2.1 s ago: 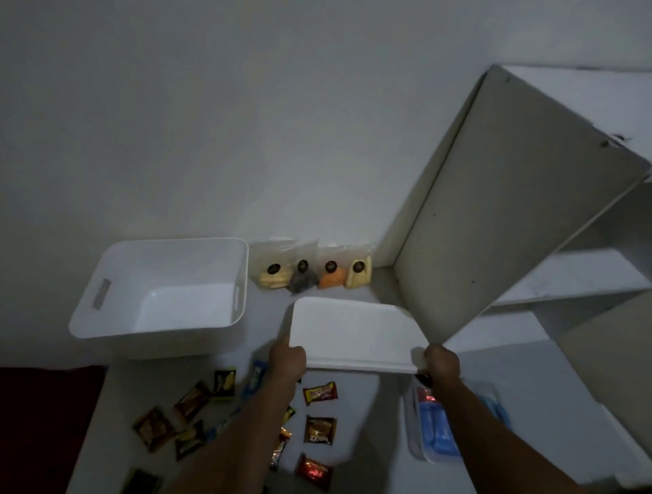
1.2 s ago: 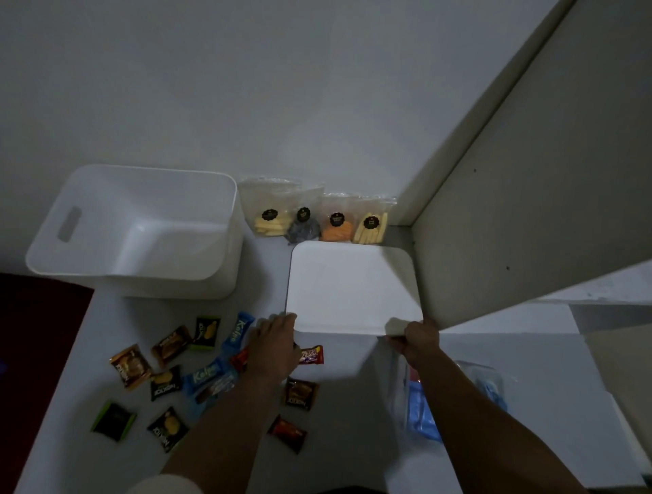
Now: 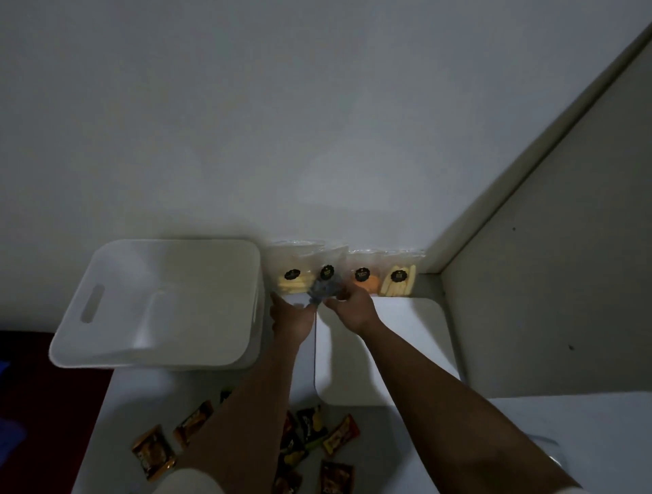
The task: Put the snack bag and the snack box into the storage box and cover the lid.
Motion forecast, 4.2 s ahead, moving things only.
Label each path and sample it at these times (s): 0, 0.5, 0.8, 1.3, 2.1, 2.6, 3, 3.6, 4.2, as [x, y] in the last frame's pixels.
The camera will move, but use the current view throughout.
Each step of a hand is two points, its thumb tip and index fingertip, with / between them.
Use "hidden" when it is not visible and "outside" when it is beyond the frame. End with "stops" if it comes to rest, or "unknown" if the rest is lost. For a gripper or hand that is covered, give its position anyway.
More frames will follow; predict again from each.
clear bag of pale yellow snacks: [292, 275] [293, 274] [302, 273] [322, 270] [132, 284] [170, 288] [174, 291] [154, 295] [154, 295]
clear bag of dark snacks: [326, 280] [325, 277] [325, 277] [360, 276] [183, 273] [194, 286] [200, 291] stops
clear bag of orange snacks: [364, 277] [364, 277] [364, 277] [364, 277] [364, 277] [364, 277] [364, 277] [364, 277] [379, 275]
clear bag of yellow stick snacks: [398, 278] [398, 278] [398, 278] [398, 278] [398, 278] [398, 278] [398, 278] [398, 278] [413, 279]
left hand: [317, 302]/[272, 292] [294, 277]/[268, 269] [275, 268]/[282, 277] [296, 262]/[299, 267] [80, 277]/[93, 278] [133, 285]/[138, 284] [150, 283]/[118, 276] [207, 277]/[208, 261] [370, 282]/[352, 266]
right hand: [323, 302]/[331, 290] [321, 276]/[339, 268] [346, 271]/[341, 275] [379, 264]/[392, 276] [194, 257]/[188, 257] [210, 277]/[202, 279] [201, 289]/[223, 284] [243, 280]/[242, 273] [414, 279]/[437, 279]

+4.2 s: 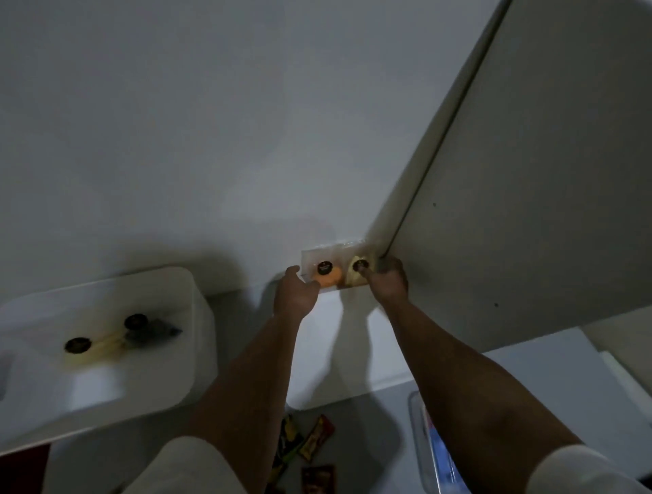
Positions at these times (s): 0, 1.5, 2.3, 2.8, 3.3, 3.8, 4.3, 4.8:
clear bag of orange snacks: [325, 271] [111, 328] [124, 343] [131, 350] stops
clear bag of yellow stick snacks: [359, 268] [142, 297] [167, 324] stops
clear snack box with blue and red packets: [436, 448] [436, 448] [436, 448] [436, 448] [436, 448] [436, 448] [454, 445] [467, 470]
clear snack box with light blue packets: [505, 419] [505, 419] [505, 419] [505, 419] [505, 419] [505, 419] [511, 423] [455, 428]
left hand: [316, 281]/[297, 268] [46, 327]/[69, 323] unknown
right hand: [358, 268]/[381, 263] [146, 301]/[150, 280] [169, 319]/[177, 305] [139, 336]/[150, 313] [387, 401]/[381, 386] [547, 456]/[568, 450] [571, 452]/[563, 451] [511, 469]/[502, 440]

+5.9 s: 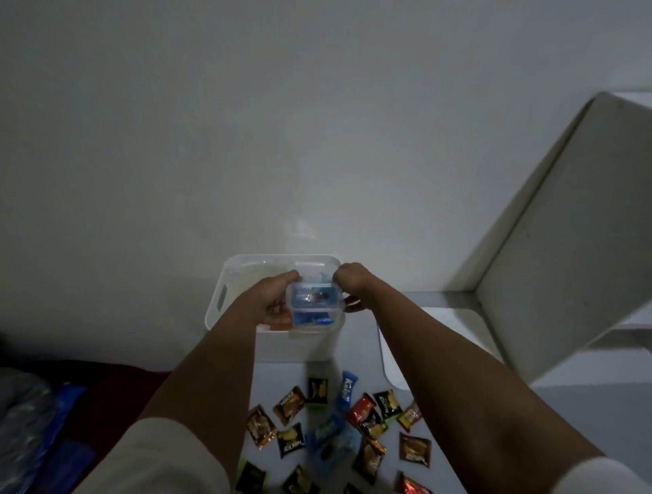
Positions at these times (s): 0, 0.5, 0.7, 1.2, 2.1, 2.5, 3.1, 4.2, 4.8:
clear snack box with light blue packets: [314, 293] [311, 310] [308, 306] [306, 306] [310, 313] stops
handful of black, green and brown snack packets: [279, 440] [279, 440] [279, 440] [279, 440] [279, 440] [290, 448] [307, 450] [319, 453] [325, 446]
handful of blue, brown and red snack packets: [369, 458] [369, 458] [369, 458] [369, 458] [369, 458] [362, 464] [357, 459] [356, 454] [374, 422]
left hand: [303, 280]/[299, 295] [299, 302]/[294, 314] [295, 321]/[293, 325] [297, 299]/[290, 300] [310, 474]/[267, 415] outside/[280, 429] [333, 484]/[321, 448] [325, 466]/[323, 445] [335, 461]/[329, 436]
right hand: [337, 282]/[334, 283] [310, 294]/[320, 298] [303, 318]/[314, 311] [312, 304]/[321, 300] [418, 467]/[447, 434] outside/[392, 442] [341, 492]/[345, 451] [345, 476]/[352, 451] [360, 432]/[366, 421]

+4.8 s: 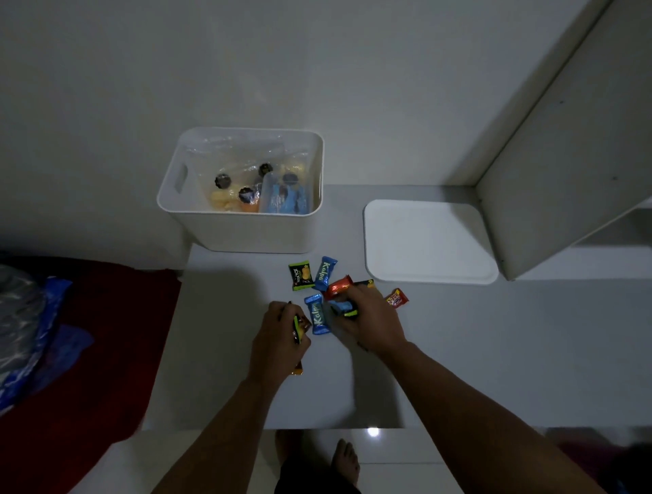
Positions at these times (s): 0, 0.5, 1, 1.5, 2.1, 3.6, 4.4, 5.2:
handful of black, green and brown snack packets: [297, 328] [244, 202] [199, 150] [218, 211] stops
handful of blue, brown and red snack packets: [348, 307] [315, 175] [230, 131] [235, 213] stops
handful of blue, green and brown snack packets: hidden [304, 308] [304, 308] [304, 308] [304, 308] [306, 310] [294, 301] [274, 333]
handful of red and black snack packets: [365, 289] [365, 289] [365, 289] [365, 289] [365, 289] [354, 311] [315, 270] [346, 303]
left hand: [307, 340]/[301, 318] [264, 217]/[250, 191] [215, 160]/[201, 146] [228, 185]/[214, 172] [293, 213]/[294, 206] [323, 335]/[312, 314] [307, 322]/[296, 299] [272, 346]/[269, 326]
right hand: [332, 315]/[340, 305] [304, 191]/[314, 186] [221, 146]/[231, 144] [234, 181]/[240, 179] [387, 192]/[382, 191] [341, 315]/[348, 303] [309, 275]/[316, 263] [344, 313]/[354, 302]

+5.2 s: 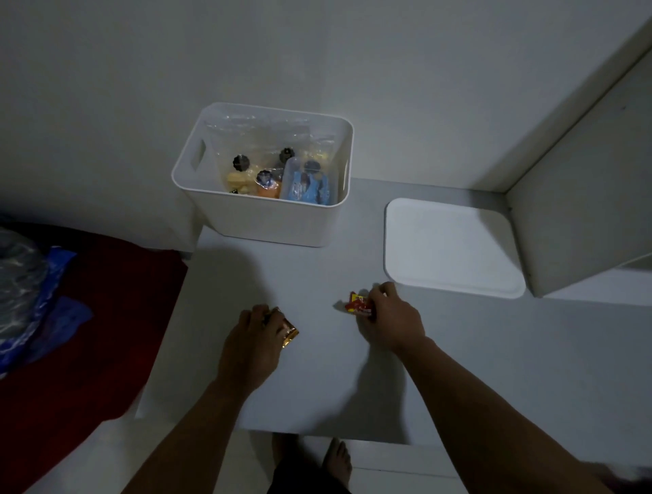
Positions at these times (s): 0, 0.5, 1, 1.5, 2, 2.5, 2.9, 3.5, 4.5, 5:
white storage box lid: [452, 247] [452, 247] [452, 247] [452, 247] [452, 247] [452, 247] [452, 247] [452, 247] [446, 253] [478, 221]
handful of blue, green and brown snack packets: [282, 329] [287, 340] [288, 341] [292, 324] [250, 147] [220, 164] [249, 189] stops
handful of red and black snack packets: [361, 305] [346, 310] [342, 319] [357, 303] [325, 153] [253, 165] [263, 186] stops
left hand: [279, 342]/[277, 321] [286, 355]/[288, 343] [286, 359]/[289, 341] [302, 320]/[295, 323] [261, 140]/[260, 153] [216, 124]/[218, 139] [260, 119]/[262, 136] [432, 192]/[414, 194] [406, 230]/[389, 246] [414, 205]/[408, 197]
right hand: [359, 315]/[370, 304] [347, 324]/[349, 302] [341, 334]/[345, 309] [353, 324]/[363, 310] [316, 181]/[322, 170] [236, 164]/[251, 153] [289, 128]/[289, 126] [478, 212]/[496, 214] [508, 253]/[513, 256] [560, 242]/[554, 239]

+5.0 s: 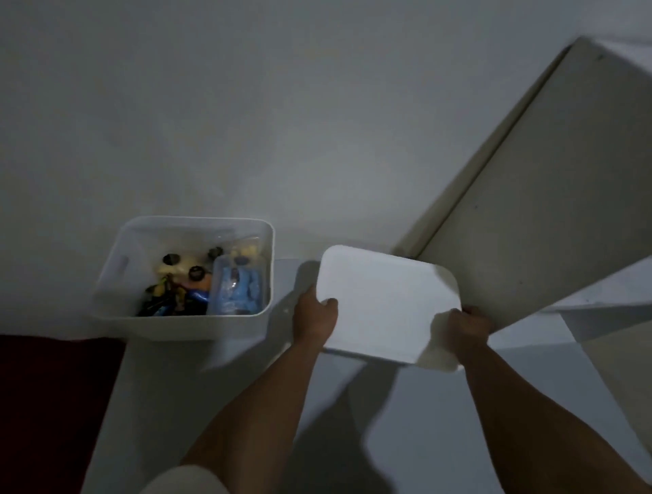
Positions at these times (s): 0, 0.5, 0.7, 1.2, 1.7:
white storage box lid: [387, 306] [263, 248] [202, 256] [184, 259] [189, 265]
left hand: [331, 302]/[326, 291] [176, 234]/[187, 233] [109, 256]/[121, 247] [88, 265]/[105, 259] [104, 268]/[110, 263]
right hand: [453, 315]/[450, 311] [347, 256]/[349, 253] [286, 261]/[288, 254] [267, 265]/[267, 257] [269, 260]/[274, 255]

